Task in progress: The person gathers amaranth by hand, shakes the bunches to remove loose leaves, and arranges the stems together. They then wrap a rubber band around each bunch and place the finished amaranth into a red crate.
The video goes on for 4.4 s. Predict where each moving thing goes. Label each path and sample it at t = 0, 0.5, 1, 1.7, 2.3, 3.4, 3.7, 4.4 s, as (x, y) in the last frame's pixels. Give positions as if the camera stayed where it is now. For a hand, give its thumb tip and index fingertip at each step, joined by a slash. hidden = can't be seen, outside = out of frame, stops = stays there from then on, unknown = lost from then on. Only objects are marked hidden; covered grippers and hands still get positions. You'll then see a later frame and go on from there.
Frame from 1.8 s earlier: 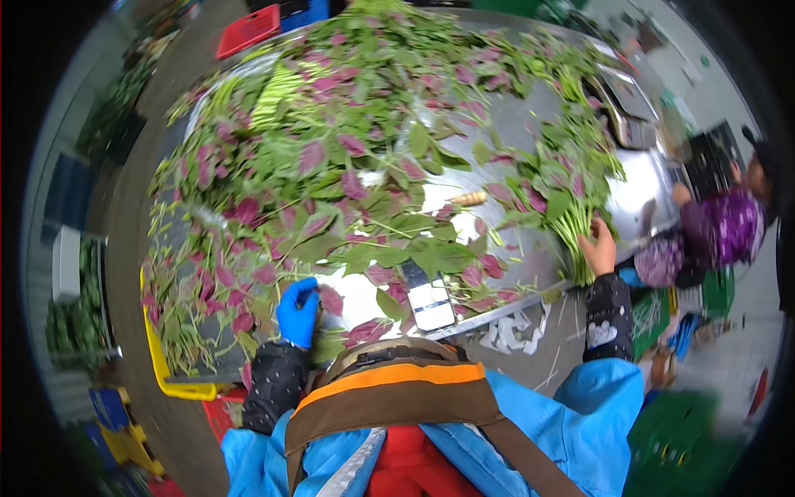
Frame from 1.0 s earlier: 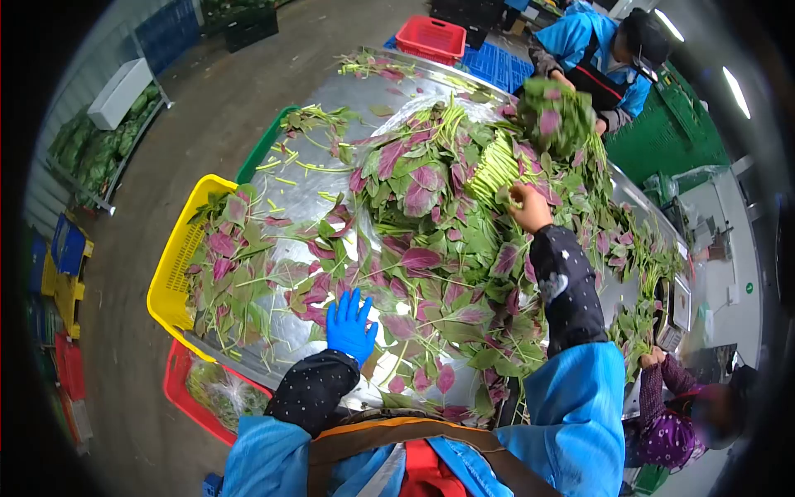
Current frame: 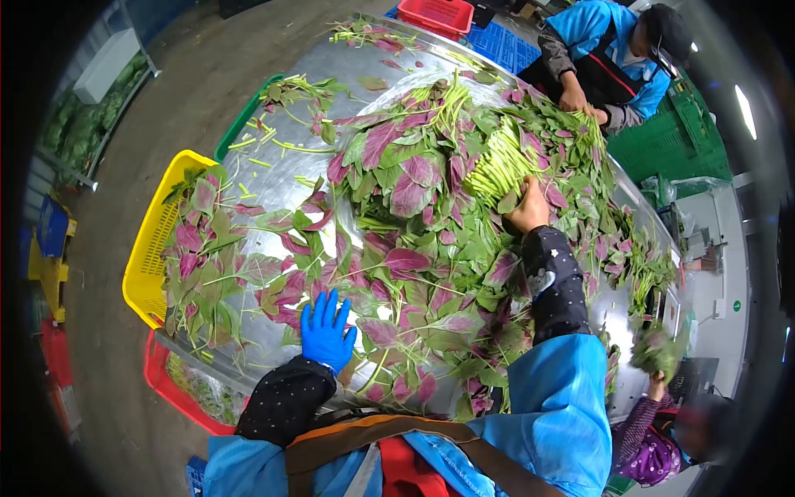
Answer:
amaranth bunch: (497, 189) (500, 198) (501, 209) (494, 232) (517, 224) (513, 229) (578, 302) (486, 406)
left hand: (353, 331)/(346, 303) (353, 330)/(346, 302) (354, 331)/(347, 303) (352, 331)/(345, 303) (353, 331)/(346, 302) (353, 334)/(345, 306) (352, 335)/(346, 308) (425, 296)/(415, 312)
right hand: (511, 202)/(525, 177) (519, 205)/(520, 190) (505, 218)/(510, 194) (494, 243)/(502, 210) (508, 223)/(513, 198) (508, 231)/(522, 203) (584, 284)/(592, 251) (491, 389)/(495, 357)

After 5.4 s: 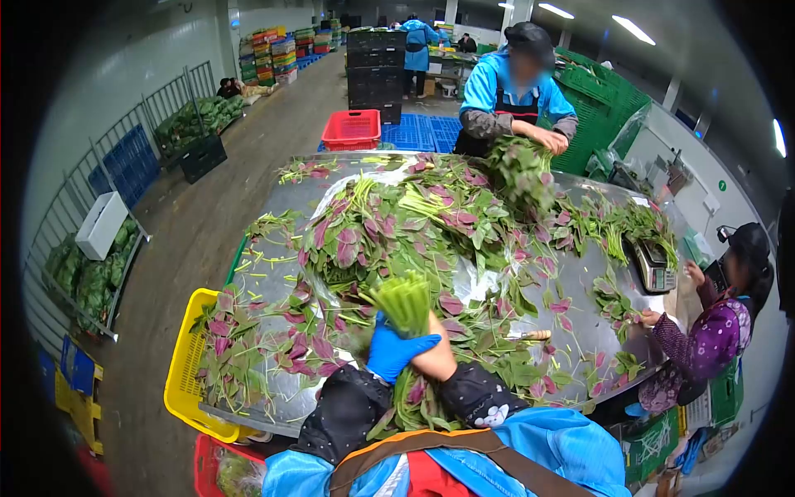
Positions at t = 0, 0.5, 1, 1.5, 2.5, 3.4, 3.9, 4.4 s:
amaranth bunch: (407, 342) (382, 363) (365, 433) (333, 301) (345, 356) (344, 366) (341, 362) (296, 348)
left hand: (432, 338)/(411, 306) (395, 332)/(386, 316) (410, 430)/(410, 427) (355, 450)/(368, 436) (381, 405)/(386, 396) (373, 403)/(378, 396) (371, 402)/(379, 404) (307, 407)/(309, 407)
right hand: (402, 340)/(409, 307) (407, 369)/(405, 340) (431, 413)/(395, 380) (378, 388)/(376, 371) (384, 412)/(373, 402) (383, 402)/(390, 391) (380, 406)/(379, 407) (426, 372)/(423, 363)

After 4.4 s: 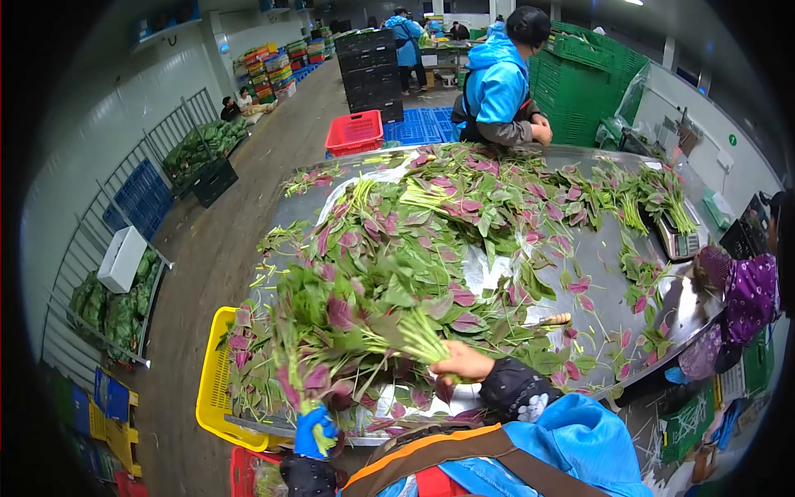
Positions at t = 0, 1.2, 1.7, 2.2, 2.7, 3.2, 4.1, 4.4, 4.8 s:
amaranth bunch: (304, 354) (345, 381) (320, 384) (357, 385) (408, 341) (402, 372) (423, 368) (432, 376) (418, 375)
amaranth bunch: (397, 317) (430, 360) (422, 400) stops
left hand: (319, 411)/(320, 411) (378, 414)/(389, 410) (343, 421)/(344, 420) (292, 381)/(292, 379) (242, 342)/(233, 326) (389, 395)/(394, 387) (358, 364)/(359, 350) (361, 377)/(360, 364) (336, 371)/(329, 358)
right hand: (430, 369)/(428, 360) (430, 407)/(430, 409) (464, 382)/(459, 373) (347, 393)/(309, 347) (422, 346)/(420, 334) (409, 385)/(396, 372) (430, 389)/(408, 366) (434, 391)/(413, 373) (427, 394)/(406, 377)

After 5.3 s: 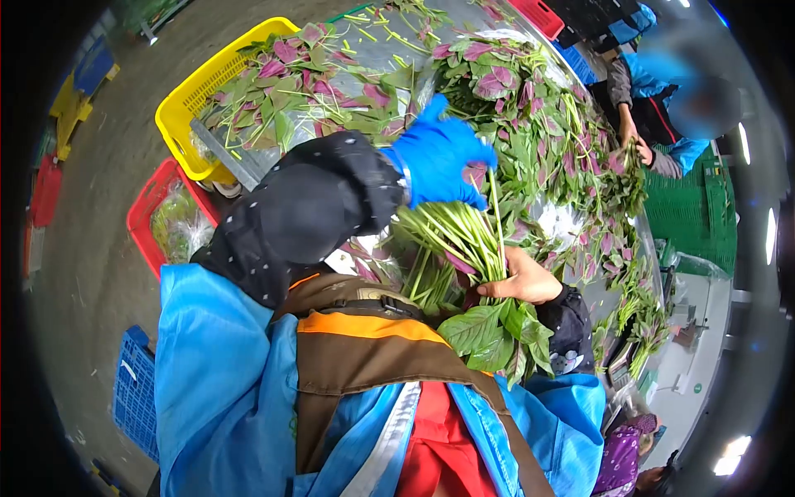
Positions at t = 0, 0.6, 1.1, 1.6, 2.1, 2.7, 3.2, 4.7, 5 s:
amaranth bunch: (487, 273) (517, 268) (510, 267) (508, 267) (501, 269) (533, 276) (560, 292) (541, 162) (529, 193)
left hand: (475, 198)/(486, 166) (385, 147)/(397, 135) (472, 190)/(469, 191) (497, 252)/(489, 229) (450, 157)/(442, 142) (468, 222)/(487, 202) (414, 165)/(421, 126) (503, 208)/(554, 212) (466, 247)/(470, 265)
right hand: (480, 292)/(466, 255) (512, 292)/(501, 252) (506, 294)/(493, 256) (506, 294)/(489, 252) (508, 297)/(486, 245) (519, 318)/(494, 268) (539, 320)/(528, 270) (475, 259)/(469, 257) (432, 260)/(428, 270)

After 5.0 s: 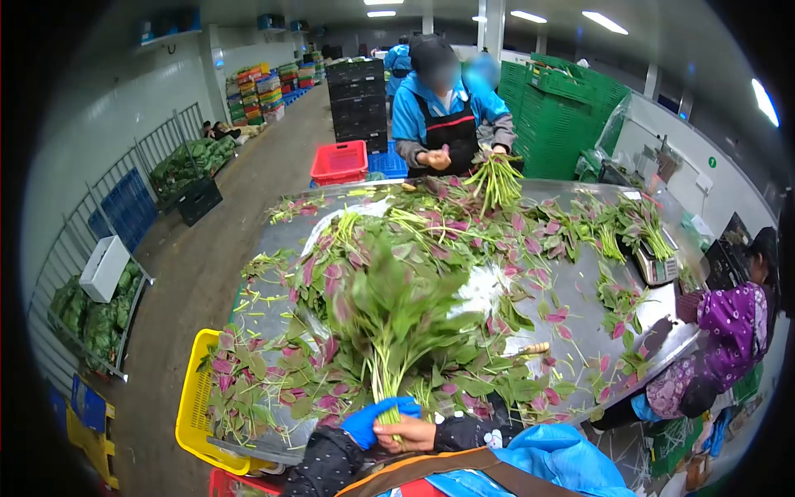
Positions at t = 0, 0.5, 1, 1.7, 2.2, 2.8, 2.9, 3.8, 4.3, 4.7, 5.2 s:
amaranth bunch: (395, 335) (385, 368) (384, 356) (386, 366) (376, 336) (391, 378) (390, 380) (368, 374) (384, 373) (395, 374) (397, 356)
left hand: (395, 401)/(414, 405) (407, 428)/(418, 420) (415, 431)/(418, 434) (396, 416)/(405, 415) (323, 399)/(340, 384) (418, 423)/(424, 418) (420, 425)/(426, 420) (419, 429)/(423, 419) (418, 431)/(423, 422) (425, 444)/(434, 428) (414, 426)/(419, 426)
right hand: (377, 428)/(382, 434) (406, 447)/(414, 452) (390, 421)/(387, 418) (401, 404)/(396, 405) (475, 335)/(472, 341) (402, 407)/(404, 402) (401, 405)/(401, 406) (396, 396)/(384, 383) (466, 350)/(455, 345) (401, 420)/(394, 420) (385, 402)/(379, 402)

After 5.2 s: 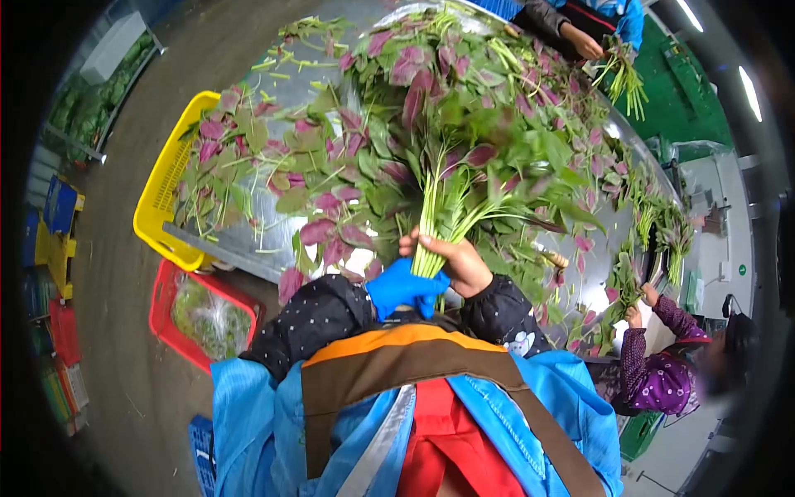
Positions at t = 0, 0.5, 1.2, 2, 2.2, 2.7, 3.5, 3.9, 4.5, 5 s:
amaranth bunch: (466, 186) (443, 190) (435, 177) (440, 191) (437, 197) (437, 198) (433, 202) (439, 201) (462, 197) (462, 194)
left hand: (443, 283)/(444, 283) (445, 281)/(447, 271) (443, 275)/(442, 267) (436, 274)/(439, 261) (439, 276)/(442, 263) (437, 273)/(439, 263) (438, 272)/(442, 262) (444, 279)/(447, 278) (392, 224)/(387, 214) (407, 188)/(400, 184)
right hand: (426, 237)/(412, 233) (473, 227)/(474, 221) (454, 247)/(455, 235) (612, 216)/(593, 175) (505, 208)/(513, 190) (481, 328)/(473, 320) (501, 260)/(499, 243) (443, 251)/(424, 246) (428, 271)/(422, 267) (427, 280)/(424, 278)

